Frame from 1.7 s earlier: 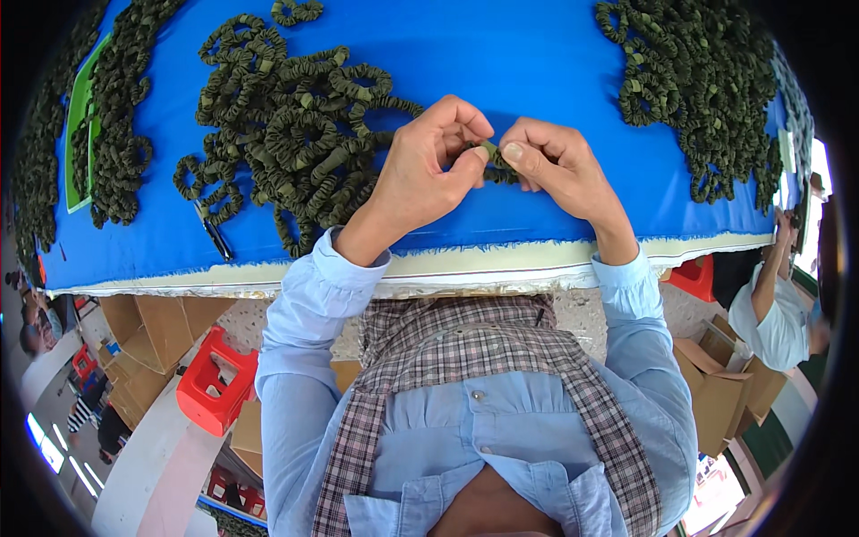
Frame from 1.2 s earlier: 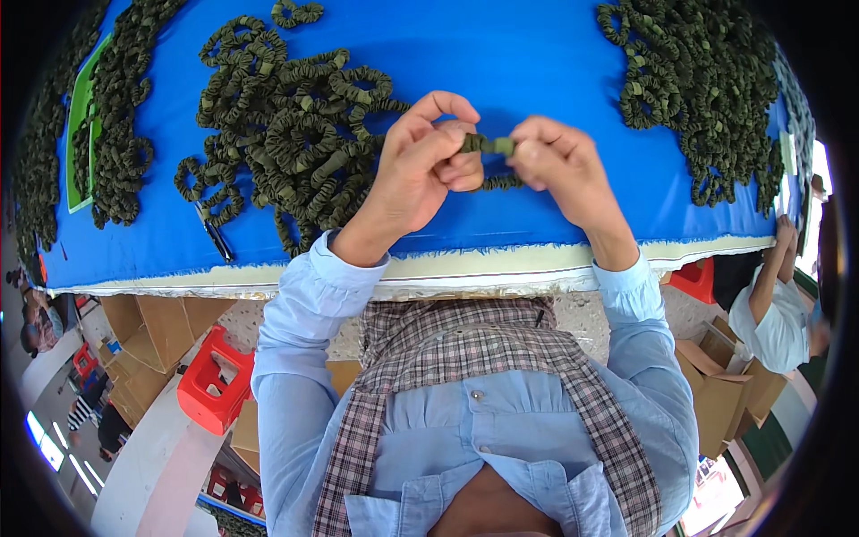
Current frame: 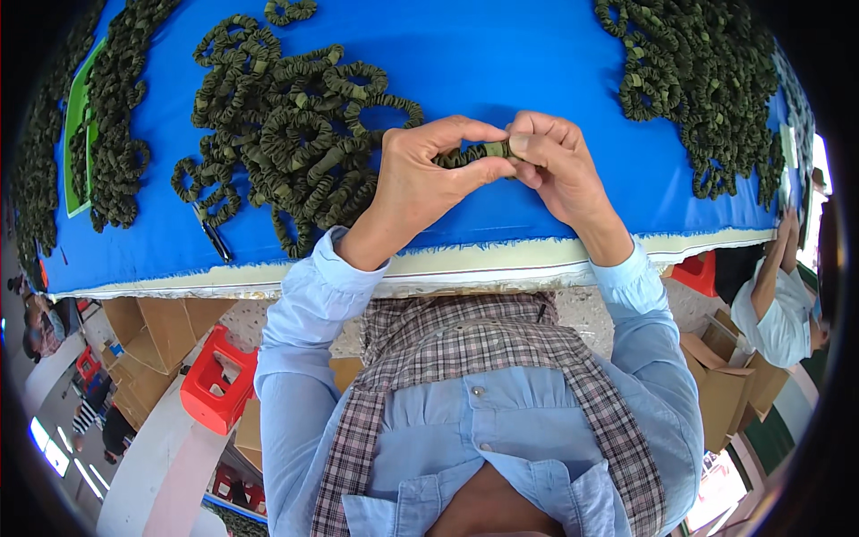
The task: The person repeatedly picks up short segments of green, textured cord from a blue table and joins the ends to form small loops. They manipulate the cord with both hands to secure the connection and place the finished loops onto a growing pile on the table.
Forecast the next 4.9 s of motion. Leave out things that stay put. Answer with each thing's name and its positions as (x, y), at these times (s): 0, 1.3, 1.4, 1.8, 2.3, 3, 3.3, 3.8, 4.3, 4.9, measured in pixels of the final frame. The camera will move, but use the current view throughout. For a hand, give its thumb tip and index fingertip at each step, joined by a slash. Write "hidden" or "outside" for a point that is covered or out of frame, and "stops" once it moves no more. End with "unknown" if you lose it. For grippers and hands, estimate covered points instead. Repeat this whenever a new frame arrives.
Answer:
green scrunched cord loop: (486, 153) (491, 152) (488, 154) (497, 139) (501, 151) (492, 148) (485, 155) (491, 153) (471, 159) (480, 156)
left hand: (504, 161)/(501, 136) (502, 154)/(499, 133) (501, 150)/(498, 138) (455, 134)/(460, 128) (477, 143)/(488, 131) (465, 146)/(470, 130) (477, 146)/(476, 127) (466, 146)/(473, 121) (490, 166)/(487, 149) (486, 164)/(481, 139)
right hand: (519, 141)/(520, 154) (530, 136)/(532, 156) (526, 137)/(528, 158) (551, 117)/(543, 129) (543, 117)/(537, 138) (537, 119)/(529, 138) (506, 142)/(492, 156) (529, 127)/(519, 144) (514, 151)/(505, 155) (516, 152)/(509, 158)

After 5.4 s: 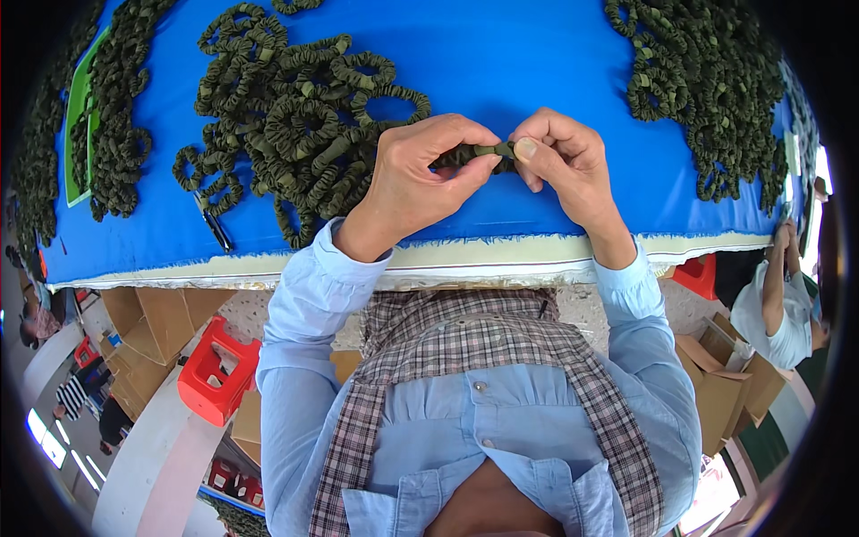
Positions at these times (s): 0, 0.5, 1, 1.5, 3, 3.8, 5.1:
green scrunched cord loop: (486, 154) (497, 148) (499, 153) (499, 156) (494, 140) (490, 134) (492, 129)
left hand: (487, 159)/(491, 142) (474, 148)/(487, 129) (475, 154)/(477, 139) (481, 139)/(480, 133) (485, 121)/(498, 124) (477, 111)/(482, 106) (495, 137)/(479, 120)
right hand: (522, 145)/(518, 154) (522, 134)/(519, 139) (512, 147)/(510, 141) (515, 143)/(508, 146) (520, 117)/(519, 106) (512, 106)/(514, 107) (518, 122)/(516, 117)

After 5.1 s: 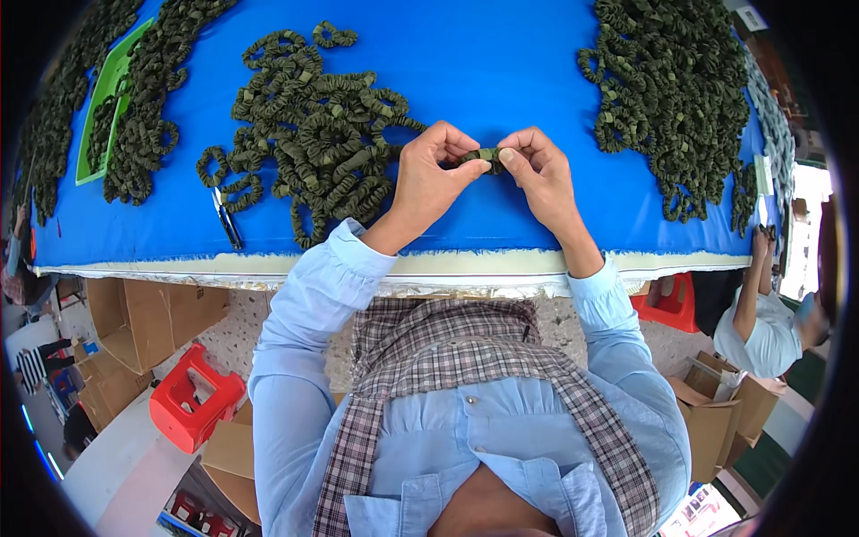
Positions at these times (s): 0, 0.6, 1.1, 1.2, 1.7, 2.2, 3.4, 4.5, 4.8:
green scrunched cord loop: hidden hidden hidden hidden hidden hidden (610, 95) (477, 145) (481, 160)
left hand: (485, 166)/(473, 151) (484, 164)/(479, 150) (478, 172)/(471, 157) (480, 172)/(472, 163) (487, 177)/(476, 166) (488, 176)/(478, 154) (492, 176)/(494, 167) (460, 131)/(459, 126) (464, 138)/(466, 133)
right hand: (504, 153)/(502, 150) (500, 161)/(499, 158) (494, 164)/(492, 160) (494, 165)/(492, 162) (490, 165)/(490, 163) (501, 159)/(499, 160) (605, 93)/(609, 76) (481, 178)/(488, 159) (486, 149)/(489, 135)

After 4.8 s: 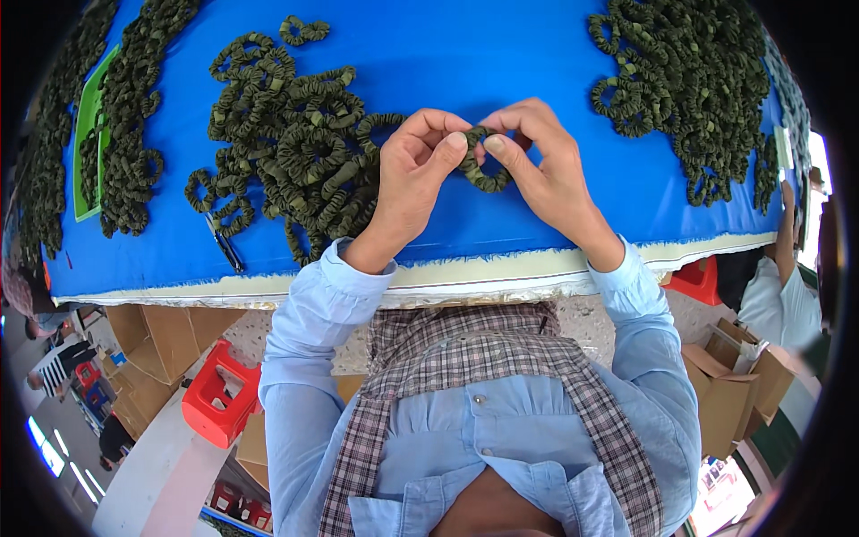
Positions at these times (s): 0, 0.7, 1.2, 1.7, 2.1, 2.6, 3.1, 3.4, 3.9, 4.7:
green scrunched cord loop: (485, 158) (487, 157) (469, 134) (487, 171) (506, 186) (493, 189) (513, 172) (496, 184) (506, 184) (503, 169)
left hand: (463, 135)/(466, 127) (462, 133)/(463, 124) (451, 125)/(455, 106) (478, 161)/(473, 137) (469, 164)/(469, 156) (517, 203)/(512, 163) (497, 176)/(489, 165) (477, 182)/(493, 161) (511, 188)/(512, 170) (492, 158)/(495, 135)
right hand: (490, 145)/(492, 128) (500, 133)/(491, 130) (481, 167)/(485, 137) (494, 174)/(493, 164) (540, 172)/(528, 185) (525, 175)/(524, 191) (563, 155)/(556, 165) (512, 187)/(513, 186) (538, 163)/(533, 182) (515, 156)/(512, 163)

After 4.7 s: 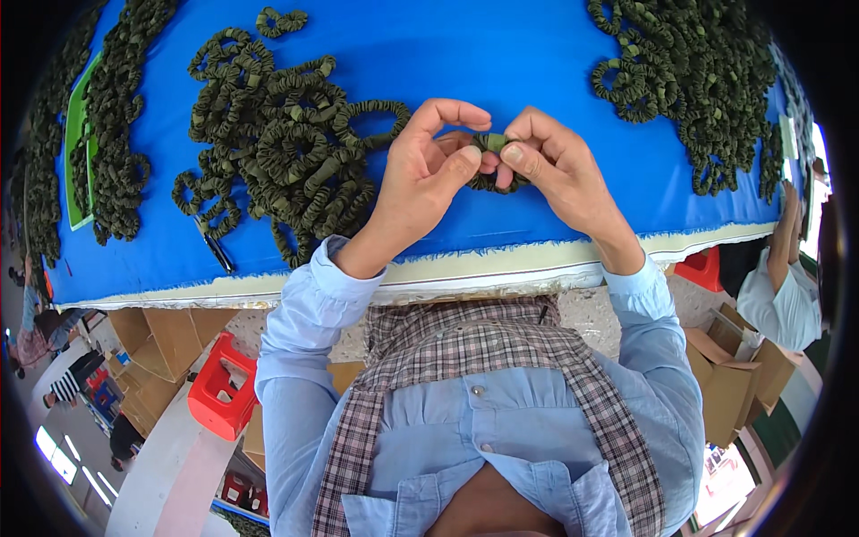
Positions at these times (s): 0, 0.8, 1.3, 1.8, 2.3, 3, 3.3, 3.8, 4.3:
green scrunched cord loop: (495, 160) (473, 166) (474, 166) (482, 167) (482, 169) (468, 170) (471, 170) (487, 153) hidden
left hand: (483, 149)/(485, 124) (503, 172)/(495, 140) (476, 167)/(467, 149) (475, 169)/(461, 149) (466, 166)/(462, 154) (490, 179)/(484, 153) (483, 176)/(474, 157) (476, 160)/(471, 143) (305, 101)/(285, 79)
right hand: (508, 146)/(505, 153) (509, 143)/(514, 164) (514, 153)/(524, 171) (510, 158)/(509, 163) (502, 164)/(494, 160) (494, 164)/(489, 161) (502, 161)/(500, 167) (499, 149)/(495, 144) (619, 67)/(631, 46)

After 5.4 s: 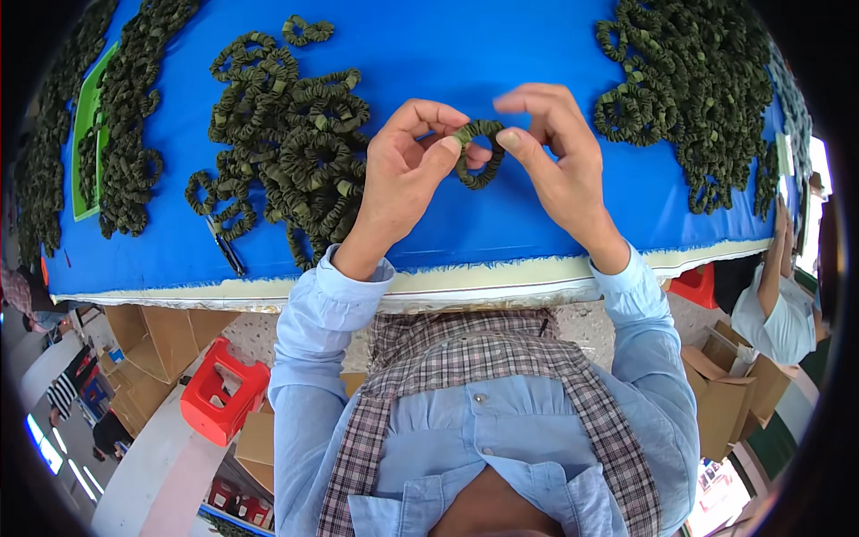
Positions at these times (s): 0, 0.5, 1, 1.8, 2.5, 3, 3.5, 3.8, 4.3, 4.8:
green scrunched cord loop: (479, 152) (492, 162) (482, 162) (486, 164) (467, 176) (480, 170) (494, 167) (494, 161) (481, 153) hidden
left hand: (459, 139)/(463, 121) (454, 144)/(466, 138) (479, 164)/(473, 154) (465, 157)/(478, 132) (493, 181)/(488, 155) (480, 177)/(475, 161) (482, 177)/(476, 169) (477, 153)/(479, 146) (462, 140)/(459, 137) (474, 139)/(469, 137)
right hand: (499, 140)/(502, 116) (527, 131)/(517, 144) (521, 136)/(515, 149) (500, 152)/(490, 161) (503, 158)/(505, 177) (522, 151)/(526, 175) (535, 136)/(542, 160) (523, 126)/(518, 152) (505, 126)/(499, 142) (612, 46)/(625, 42)

